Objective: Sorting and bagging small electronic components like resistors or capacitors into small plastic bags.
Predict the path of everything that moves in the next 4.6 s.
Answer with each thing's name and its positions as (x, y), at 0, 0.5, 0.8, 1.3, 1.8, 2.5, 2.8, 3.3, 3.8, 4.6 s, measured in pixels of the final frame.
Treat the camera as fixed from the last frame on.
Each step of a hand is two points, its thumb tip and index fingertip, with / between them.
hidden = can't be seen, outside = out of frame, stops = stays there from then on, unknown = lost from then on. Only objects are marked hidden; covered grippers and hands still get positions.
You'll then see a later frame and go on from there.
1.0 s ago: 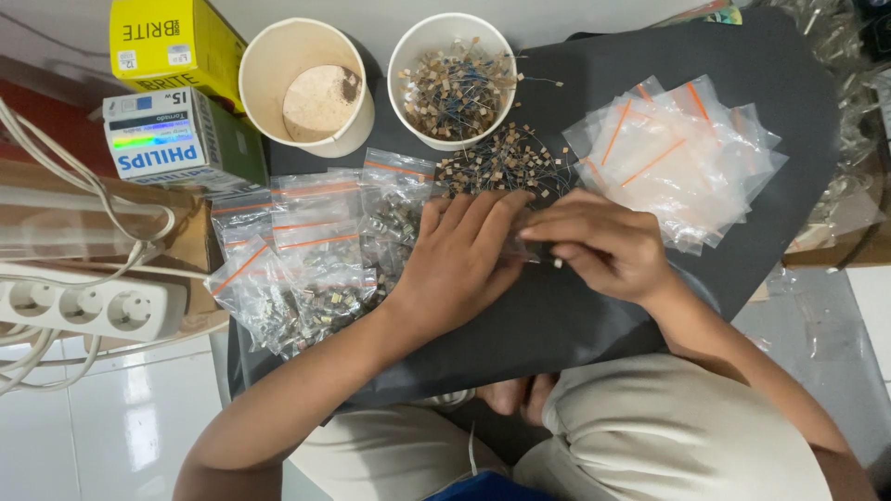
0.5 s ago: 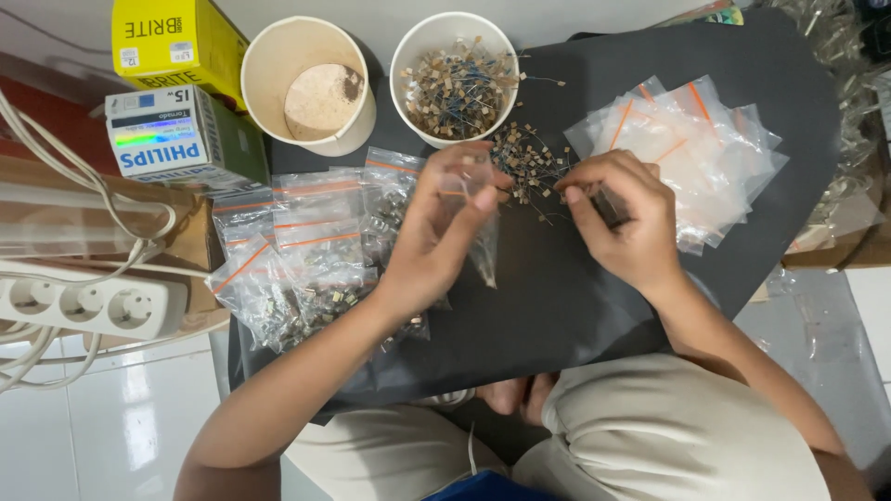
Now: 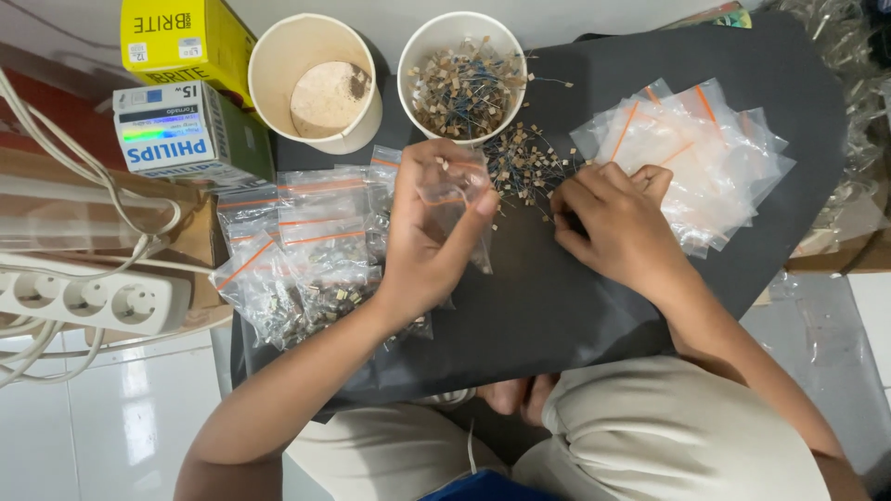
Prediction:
small clear zip bag with orange seal: (461, 209) (527, 242) (522, 229) (522, 242) (518, 234) (519, 241) (565, 233) (576, 210) (591, 169) (555, 215)
small tan component with wire leads: hidden (591, 209) (577, 235) (556, 259) hidden hidden hidden hidden hidden hidden
left hand: (490, 196)/(468, 150) (544, 250)/(536, 204) (532, 250)/(519, 192) (546, 275)/(534, 201) (547, 268)/(530, 194) (555, 277)/(524, 189) (556, 270)/(551, 210) (543, 253)/(540, 228) (518, 215)/(516, 199) (542, 246)/(546, 226)
right hand: (558, 224)/(562, 205) (597, 179)/(607, 161) (612, 208)/(626, 197) (559, 241)/(552, 231) (553, 253)/(551, 236) (562, 262)/(553, 242) (625, 195)/(582, 199) (653, 165)/(641, 167) (691, 128)/(699, 123) (614, 178)/(635, 143)

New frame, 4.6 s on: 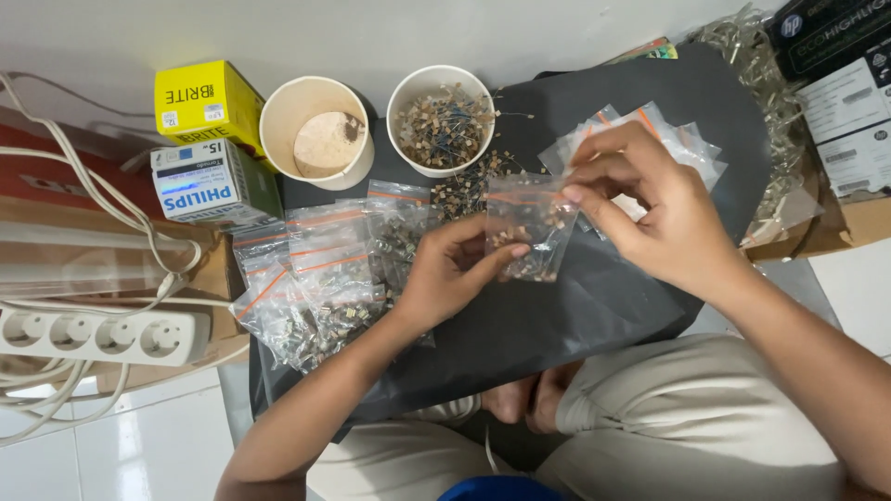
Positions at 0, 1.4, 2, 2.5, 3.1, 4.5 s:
small clear zip bag with orange seal: (529, 227) (520, 232) (522, 228) (510, 232) (522, 240) (545, 248)
left hand: (522, 254)/(524, 237) (504, 233)/(507, 220) (505, 234)/(505, 227) (503, 237)/(508, 231) (501, 238)/(506, 239) (523, 251)/(517, 256)
right hand: (571, 194)/(584, 165) (539, 227)/(535, 217) (525, 229)/(513, 219) (520, 239)/(517, 226) (542, 240)/(540, 234) (570, 254)/(568, 242)

